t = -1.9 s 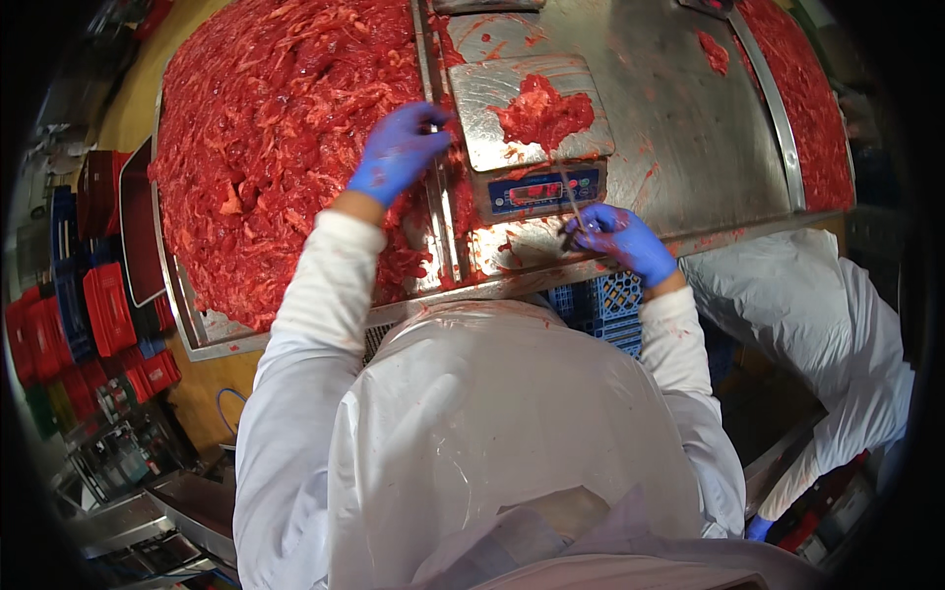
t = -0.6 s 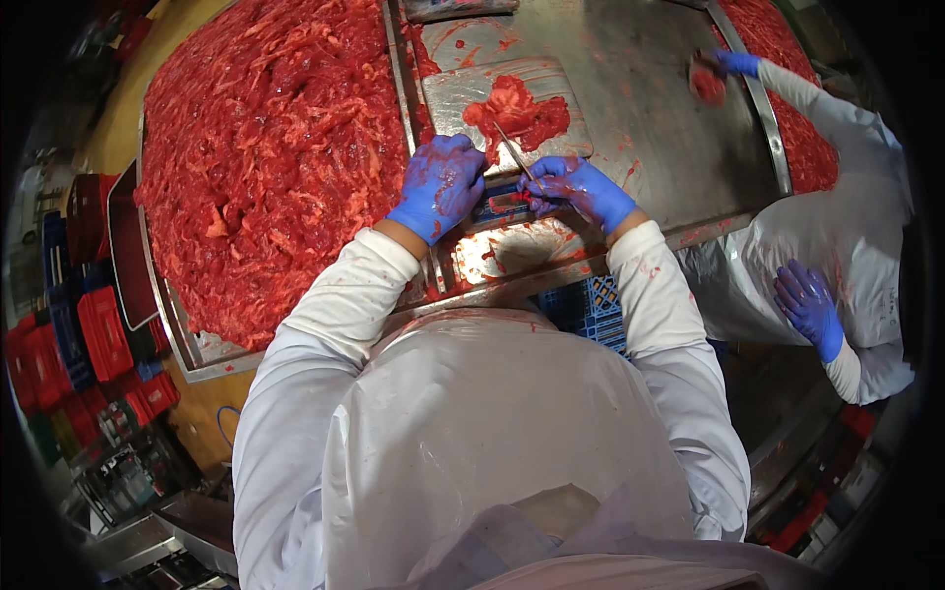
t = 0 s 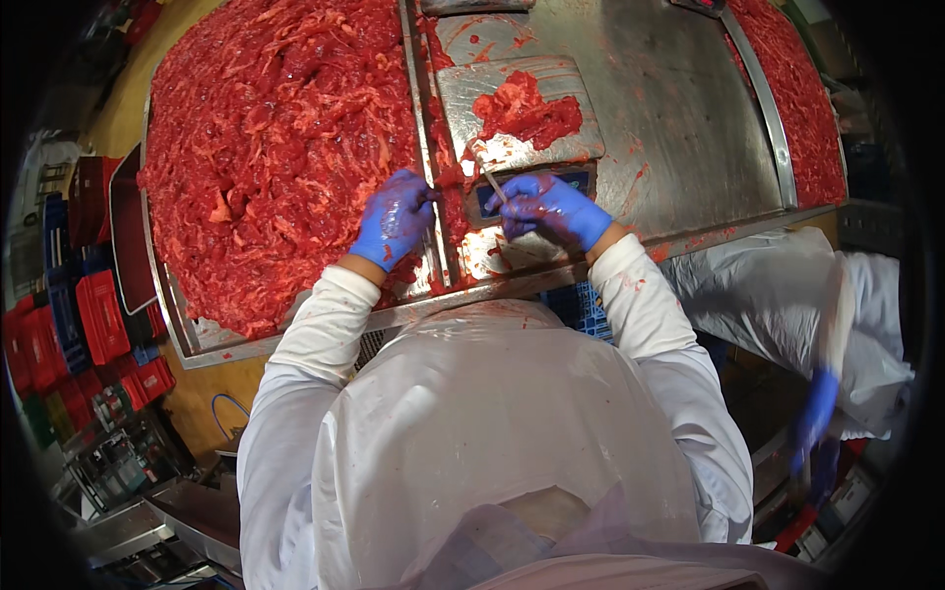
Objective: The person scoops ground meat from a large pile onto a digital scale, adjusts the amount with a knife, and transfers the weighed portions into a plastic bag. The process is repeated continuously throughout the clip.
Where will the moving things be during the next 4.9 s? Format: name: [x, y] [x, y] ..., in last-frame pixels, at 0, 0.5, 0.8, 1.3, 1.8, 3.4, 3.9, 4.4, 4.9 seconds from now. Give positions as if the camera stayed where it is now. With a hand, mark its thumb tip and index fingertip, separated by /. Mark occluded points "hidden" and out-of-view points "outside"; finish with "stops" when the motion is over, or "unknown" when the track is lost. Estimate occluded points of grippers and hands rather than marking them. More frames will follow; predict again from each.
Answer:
metal scissors: [495, 187] [564, 116] [596, 85] [547, 187] [566, 218] [586, 206] [574, 83] [518, 173] [494, 204]
portion of red meat: [526, 114] [527, 109] [658, 127] [658, 127] [658, 127] hidden hidden hidden hidden
portion of red meat: hidden hidden hidden hidden [439, 167] [544, 117] [514, 122] stops
left hand: [425, 205]/[426, 196] [400, 201]/[396, 177] [245, 225]/[235, 223] [375, 205]/[368, 191] [443, 160]/[439, 153] [313, 221]/[295, 193] [464, 146]/[463, 127] [482, 186]/[488, 166] [419, 211]/[419, 195]
right hand: [502, 219]/[493, 218] [443, 143]/[449, 109] [581, 95]/[601, 86] [534, 209]/[552, 171] [554, 245]/[571, 216] [587, 207]/[581, 198] [533, 118]/[543, 90] [537, 198]/[528, 200] [518, 237]/[507, 230]

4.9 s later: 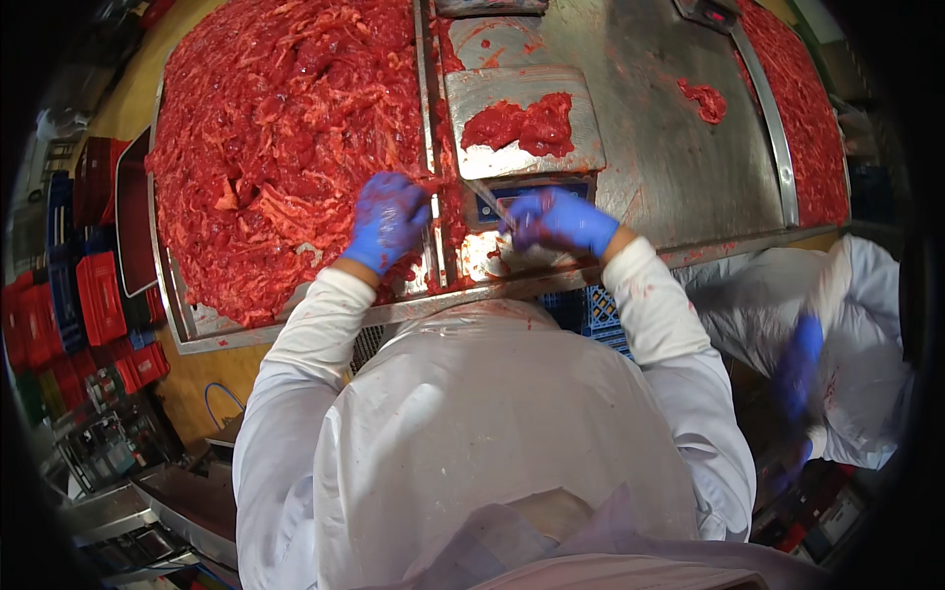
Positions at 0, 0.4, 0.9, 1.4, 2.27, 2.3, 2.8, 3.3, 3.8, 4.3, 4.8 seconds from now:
metal scissors: [495, 206] [647, 100] [621, 167] [596, 224] [596, 214] [598, 215] [582, 237] [453, 258] [674, 127] [572, 108] [637, 165]
portion of red meat: [520, 125] [520, 125] [611, 213] [614, 99] [614, 99] [614, 99] [614, 99] [614, 99] hidden hidden hidden
portion of red meat: hidden hidden hidden hidden [528, 133] [523, 125] [523, 125] [523, 125] [523, 125] [550, 122] [547, 131]
left hand: [421, 210]/[421, 195] [444, 157]/[415, 101] [583, 209]/[587, 155] [404, 184]/[385, 164] [505, 87]/[505, 69] [478, 74]/[472, 50] [466, 251]/[463, 237] [422, 304]/[425, 294] [434, 119]/[437, 99] [510, 140]/[523, 100] [555, 175]/[551, 109]
right hand: [517, 240]/[507, 233] [611, 113]/[614, 108] [647, 187]/[632, 180] [568, 237]/[614, 201] [564, 235]/[604, 195] [564, 235]/[604, 195] [549, 255]/[574, 211] [486, 292]/[478, 275] [631, 144]/[631, 128] [551, 143]/[549, 126] [519, 148]/[555, 107]

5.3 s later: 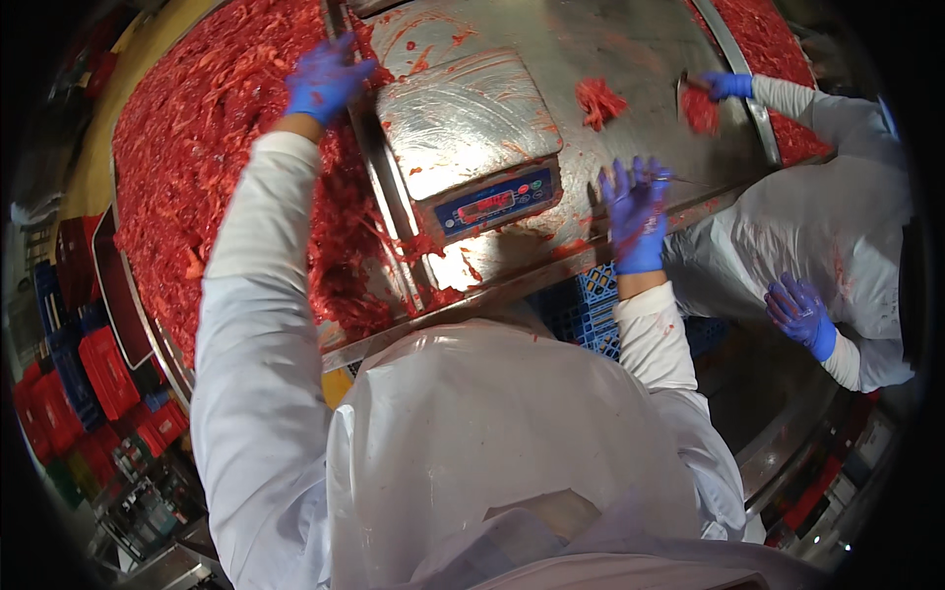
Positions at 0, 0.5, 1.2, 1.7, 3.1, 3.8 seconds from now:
metal scissors: [650, 180] [569, 173] [577, 187] [575, 194] [470, 175] [408, 262]
portion of red meat: hidden hidden [384, 235] [458, 133] stops
left hand: [373, 67]/[344, 36] [374, 218]/[360, 202] [375, 230]/[374, 219] [406, 112]/[389, 79] [411, 173]/[401, 167] [328, 232]/[324, 222]
right hand: [653, 169]/[642, 157] [550, 182]/[553, 162] [551, 209]/[558, 180] [550, 217]/[558, 185] [491, 207]/[481, 211] [436, 277]/[433, 279]

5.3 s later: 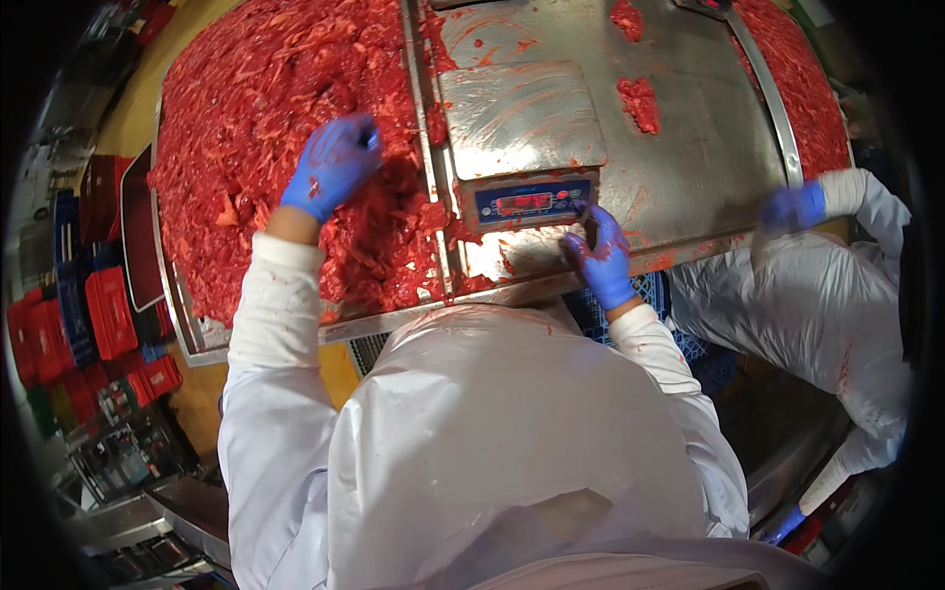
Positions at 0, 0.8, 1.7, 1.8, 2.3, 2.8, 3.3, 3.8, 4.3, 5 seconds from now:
portion of red meat: hidden hidden hidden hidden hidden [442, 283] [526, 130] [500, 124] [495, 127] [540, 115]
left hand: [375, 137]/[364, 136] [422, 131]/[415, 123] [341, 155]/[341, 131] [331, 148]/[338, 127] [469, 167]/[469, 145] [427, 311]/[431, 298] [525, 148]/[541, 121] [443, 159]/[437, 148] [435, 174]/[437, 161] [453, 222]/[452, 201]
right hand: [566, 238]/[587, 203] [565, 252]/[583, 219] stops

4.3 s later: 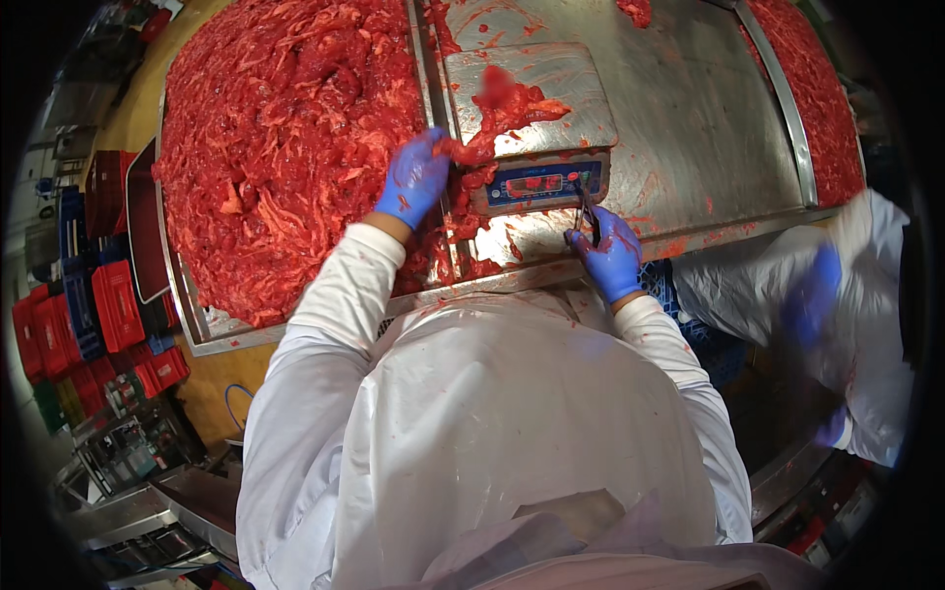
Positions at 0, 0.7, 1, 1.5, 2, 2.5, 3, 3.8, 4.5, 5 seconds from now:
metal scissors: [585, 211] [588, 209] [592, 213] [548, 138] [488, 236] [564, 71] [582, 177] [537, 74] [611, 204] [611, 202]
portion of red meat: [505, 111] [550, 96] [550, 96] [550, 96] [550, 96] [542, 95] [545, 100] [591, 87] [668, 136] [668, 136]
portion of red meat: hidden hidden hidden hidden hidden hidden hidden hidden [447, 81] [542, 101]
left hand: [444, 158]/[446, 145] [461, 206]/[460, 185] [418, 158]/[431, 130] [504, 149]/[501, 137] [359, 164]/[354, 155] [527, 120]/[520, 62] [495, 169]/[500, 155] [372, 233]/[370, 199] [435, 94]/[423, 99] [480, 96]/[480, 66]
right hand: [572, 235]/[592, 208] [577, 233]/[595, 209] [584, 228]/[599, 208] [556, 165]/[549, 167] [521, 266]/[510, 261] [554, 88]/[579, 66] [589, 198]/[579, 188] [516, 78]/[539, 54] [599, 225]/[617, 200] [598, 223]/[617, 199]

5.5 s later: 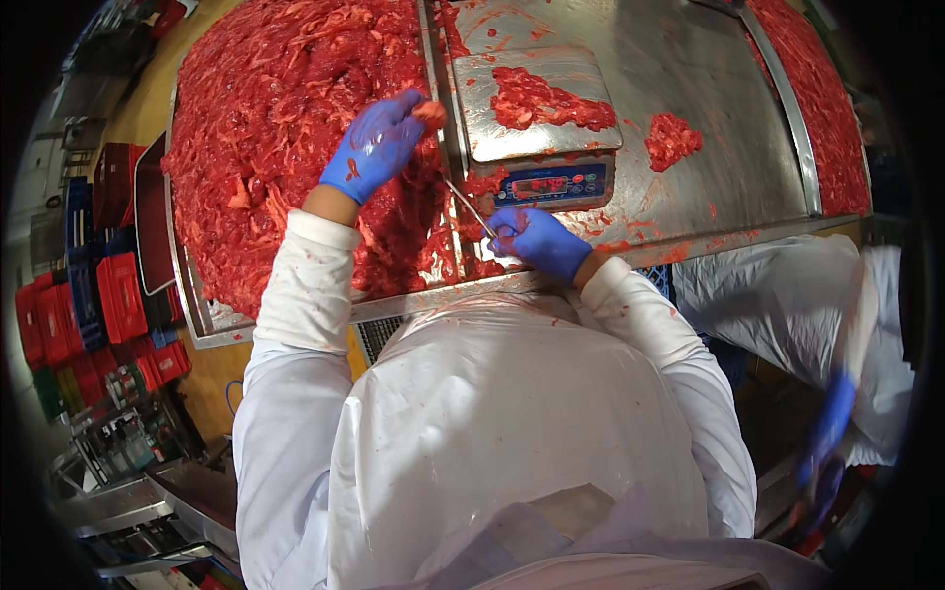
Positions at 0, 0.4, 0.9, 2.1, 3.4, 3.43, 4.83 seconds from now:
metal scissors: [474, 214] [594, 198] [538, 126] [539, 141] [625, 138] [640, 147] [656, 187]
portion of red meat: [546, 102] [546, 102] [553, 103] [548, 104] [567, 114] stops
left hand: [415, 121]/[420, 100] [459, 90]/[457, 65] [521, 133]/[514, 125] [446, 136]/[439, 118] [545, 141]/[538, 71] [525, 132]/[513, 66] [375, 158]/[366, 144]
right hand: [492, 250]/[491, 239] [597, 232]/[591, 219] [544, 161]/[538, 160] [545, 178]/[544, 175] [599, 151]/[630, 114] [609, 172]/[633, 139] [636, 192]/[662, 180]

